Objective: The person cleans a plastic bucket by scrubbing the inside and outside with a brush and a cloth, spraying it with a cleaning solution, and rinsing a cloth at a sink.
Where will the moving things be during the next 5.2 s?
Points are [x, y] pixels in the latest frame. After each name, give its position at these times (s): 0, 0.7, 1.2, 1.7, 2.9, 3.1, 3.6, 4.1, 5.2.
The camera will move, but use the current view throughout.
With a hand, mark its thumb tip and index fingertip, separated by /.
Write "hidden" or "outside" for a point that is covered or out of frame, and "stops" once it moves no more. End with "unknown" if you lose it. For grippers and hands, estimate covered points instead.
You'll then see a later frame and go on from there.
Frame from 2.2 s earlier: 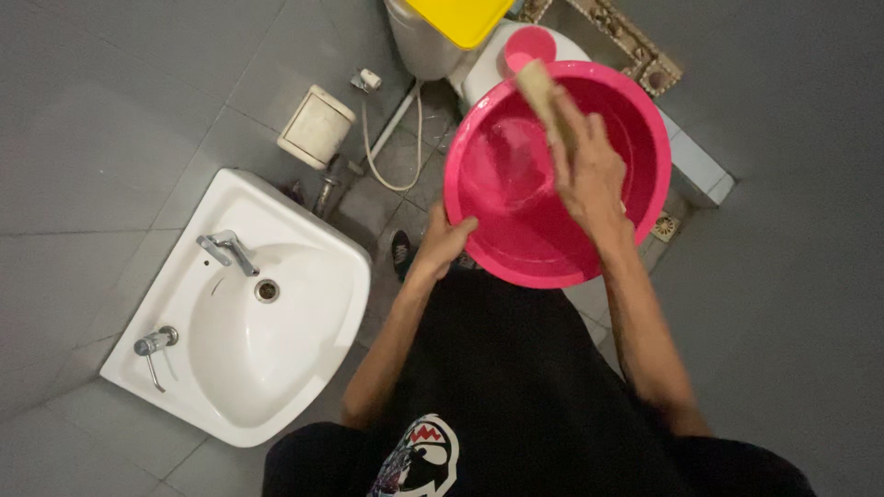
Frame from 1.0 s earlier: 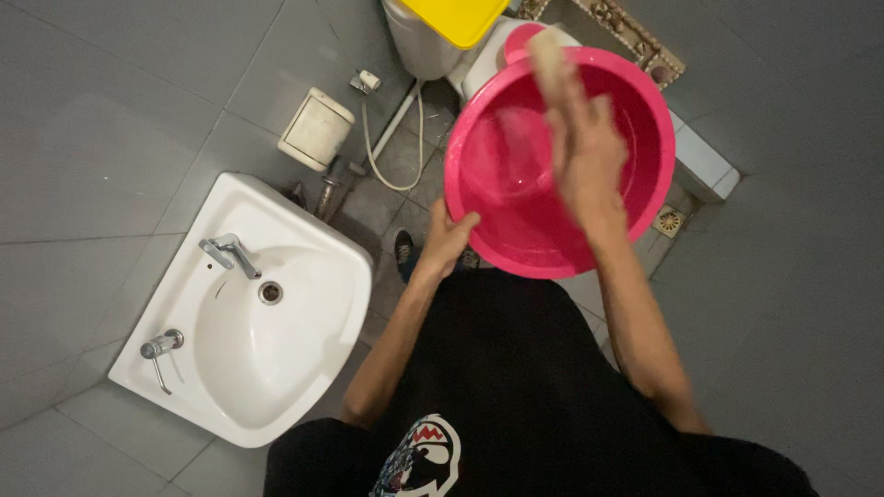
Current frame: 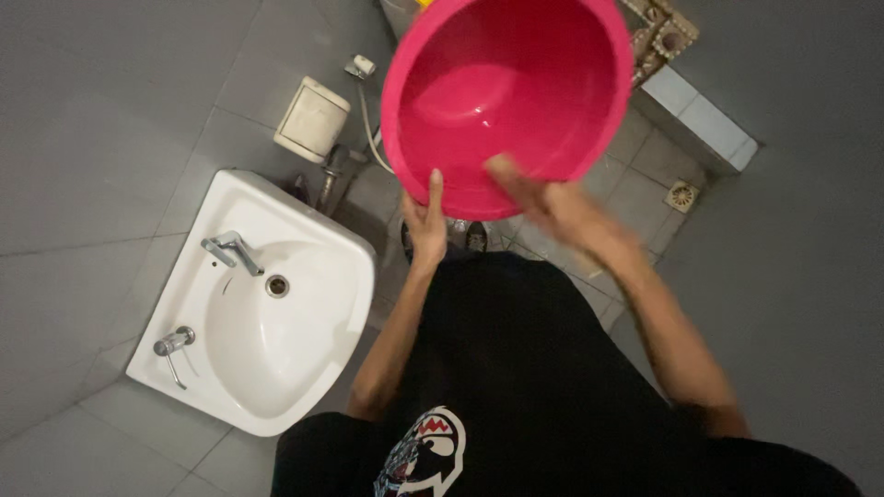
pink plastic bucket: [507, 97] [539, 115] [544, 115] [501, 113] [517, 113] [488, 100] [480, 123] [438, 133] [441, 153]
wooden scrub brush: [541, 211] [501, 209] [560, 134] [568, 145] [482, 196] [480, 196] [551, 187] [547, 36] outside
left hand: [438, 177]/[436, 163] [459, 189]/[451, 173] [470, 190]/[463, 173] [451, 191]/[437, 172] [457, 185]/[451, 171] [428, 175]/[419, 157] [426, 190]/[406, 165] [392, 191]/[373, 169] [388, 192]/[370, 165]
right hand: [510, 191]/[513, 197] [479, 192]/[462, 156] [541, 139]/[541, 117] [529, 140]/[550, 147] [465, 180]/[455, 184] [470, 195]/[450, 177] [514, 175]/[518, 157] [546, 32]/[541, 1] outside

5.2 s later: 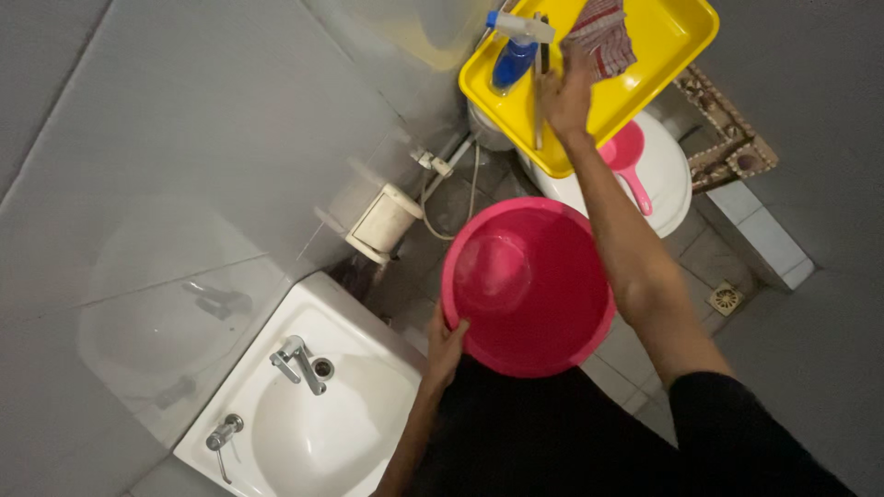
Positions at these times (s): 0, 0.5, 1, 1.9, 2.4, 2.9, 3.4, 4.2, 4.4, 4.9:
pink plastic bucket: [528, 287] [536, 286] [531, 286] [644, 343] [643, 393] [647, 365] [680, 398] [668, 369] [656, 365] [665, 395]
red and white striped cloth: [602, 37] [605, 38] [635, 36] [599, 290] [708, 318] [773, 328] [607, 315] [783, 370] [782, 354] [698, 326]
left hand: [468, 319]/[453, 286] [469, 315]/[459, 283] [467, 318]/[452, 285] [544, 353]/[524, 314] [557, 367]/[554, 321] [558, 382]/[534, 329] [564, 373]/[571, 337] [581, 386]/[556, 332] [570, 381]/[570, 338] [558, 369]/[566, 328]
right hand: [555, 77]/[565, 46] [588, 53]/[632, 3] [640, 29]/outside [594, 315]/[607, 279] [684, 326]/[717, 293] [753, 329]/[785, 298] [627, 313]/[610, 301] [780, 336]/[815, 312] [769, 340]/[829, 297] [675, 334]/[676, 294]

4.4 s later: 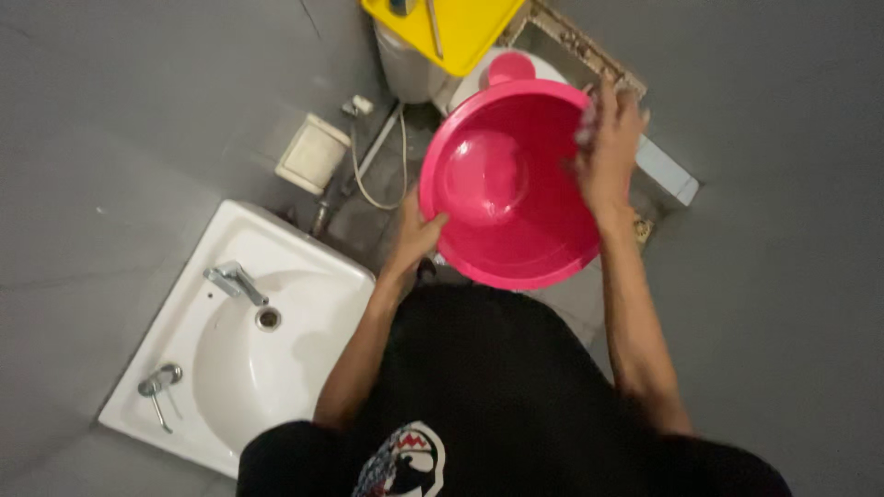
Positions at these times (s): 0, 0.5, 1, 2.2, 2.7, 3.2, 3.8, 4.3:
pink plastic bucket: [515, 184] [528, 212] [522, 165] [530, 200] [508, 193] [555, 189] [525, 165] [546, 160]
red and white striped cloth: [588, 131] [525, 121] [592, 160] [538, 114] [541, 126] [523, 125] [543, 150] [461, 188]
left hand: [449, 212]/[445, 174] [439, 206]/[442, 170] [452, 205]/[421, 161] [450, 200]/[453, 162] [463, 200]/[441, 151] [464, 207]/[461, 173] [448, 218]/[431, 176] [455, 229]/[449, 205]
right hand: [584, 130]/[612, 74] [519, 145]/[506, 97] [597, 152]/[615, 130] [530, 137]/[529, 92] [526, 142]/[526, 103] [521, 115]/[520, 82] [534, 171]/[551, 114] [460, 196]/[459, 161]

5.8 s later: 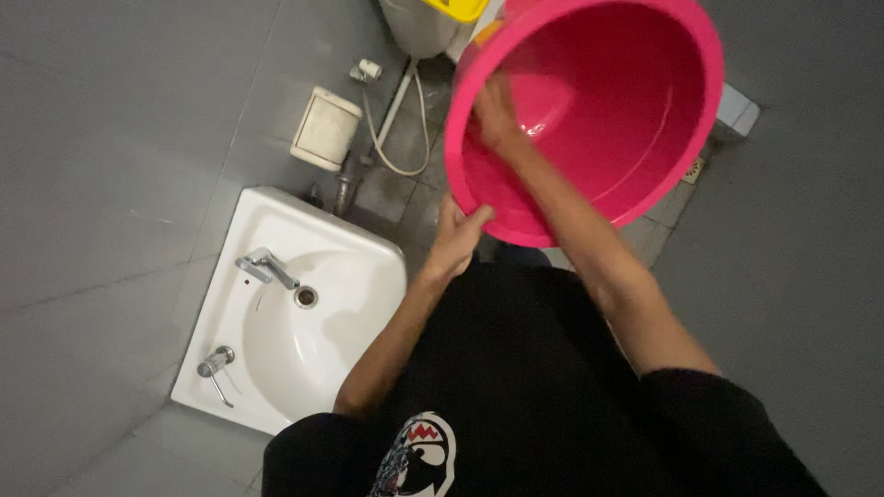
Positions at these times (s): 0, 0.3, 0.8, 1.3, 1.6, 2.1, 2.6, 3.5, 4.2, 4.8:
pink plastic bucket: [583, 116] [566, 109] [585, 113] [577, 124] [559, 108] [563, 116] [565, 122] [531, 97] [544, 87] [604, 121]
red and white striped cloth: [479, 117] [554, 55] [484, 121] [491, 154] [473, 142] [471, 143] [553, 69] [469, 177] [442, 152] [549, 60]
left hand: [491, 210]/[480, 174] [474, 202]/[461, 173] [483, 203]/[472, 173] [489, 210]/[475, 179] [478, 204]/[463, 171] [480, 206]/[462, 171] [477, 207]/[465, 176] [464, 202]/[448, 174] [478, 195]/[456, 165] [545, 232]/[516, 194]
right hand: [473, 101]/[474, 82] [543, 69]/[548, 69] [496, 99]/[486, 83] [491, 152]/[497, 144] [482, 134]/[476, 120] [480, 146]/[479, 129] [536, 105]/[538, 64] [468, 162]/[463, 145] [447, 146]/[449, 111] [478, 97]/[569, 42]

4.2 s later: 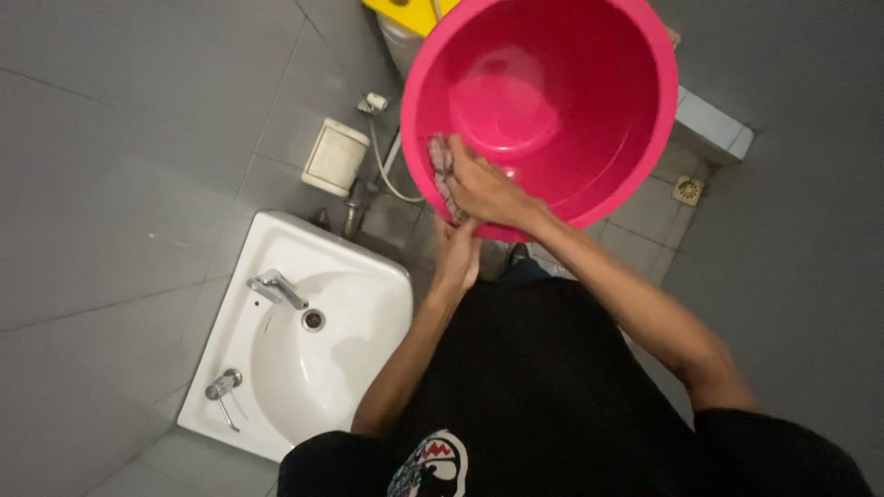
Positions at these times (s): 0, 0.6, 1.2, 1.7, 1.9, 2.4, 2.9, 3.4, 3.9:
pink plastic bucket: [539, 109] [597, 139] [572, 123] [526, 131] [529, 138] [514, 119] [549, 134] [558, 144] [544, 135]
red and white striped cloth: [443, 173] [540, 84] [489, 165] [480, 210] [500, 191] [471, 203] [455, 136] [481, 95] [486, 194]
left hand: [479, 213]/[457, 185] [547, 248]/[517, 212] [435, 150]/[419, 124] [447, 189]/[442, 178] [457, 199]/[447, 188] [437, 195]/[439, 182] [469, 219]/[464, 197] [486, 233]/[481, 212] [484, 225]/[477, 204]
right hand: [448, 167]/[449, 135] [475, 121]/[558, 67] [489, 205]/[491, 151] [499, 227]/[494, 206] [513, 209]/[495, 183] [476, 213]/[453, 176] [455, 151]/[474, 106] [485, 96]/[502, 83] [485, 195]/[479, 188]

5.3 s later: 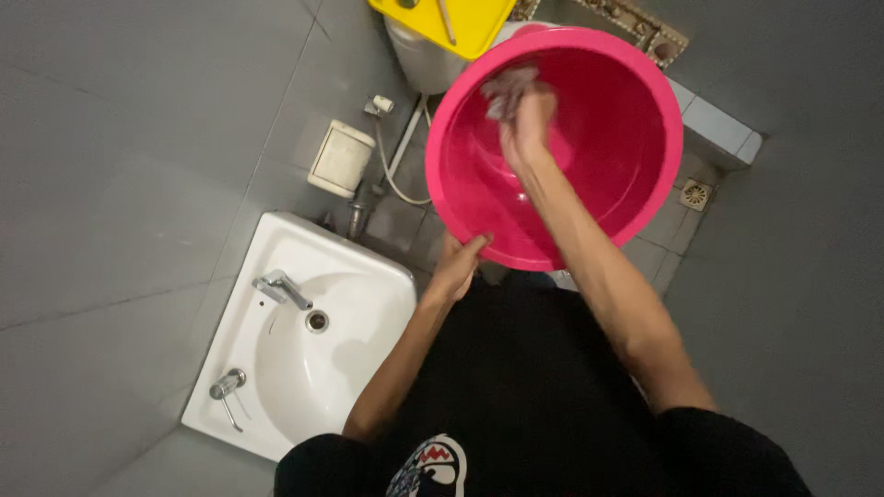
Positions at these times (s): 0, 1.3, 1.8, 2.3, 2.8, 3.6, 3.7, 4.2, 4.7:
pink plastic bucket: [554, 148] [569, 133] [568, 144] [526, 143] [578, 172] [549, 132] [555, 141] [585, 165] [543, 164]
red and white striped cloth: [507, 91] [474, 116] [483, 134] [572, 179] [484, 188] [459, 152] [471, 162] [534, 208] [526, 231]
left hand: [491, 235]/[488, 216] [504, 231]/[506, 214] [500, 231]/[498, 212] [474, 230]/[461, 207] [500, 242]/[493, 216] [498, 238]/[488, 217] [504, 242]/[492, 223] [501, 249]/[490, 218] [466, 202]/[462, 192]
right hand: [523, 77]/[512, 93] [482, 117]/[507, 95] [495, 124]/[506, 104] [566, 189]/[572, 184] [492, 190]/[483, 181] [433, 207]/[454, 150] [452, 207]/[460, 162] [529, 249]/[522, 209] [527, 270]/[521, 239]

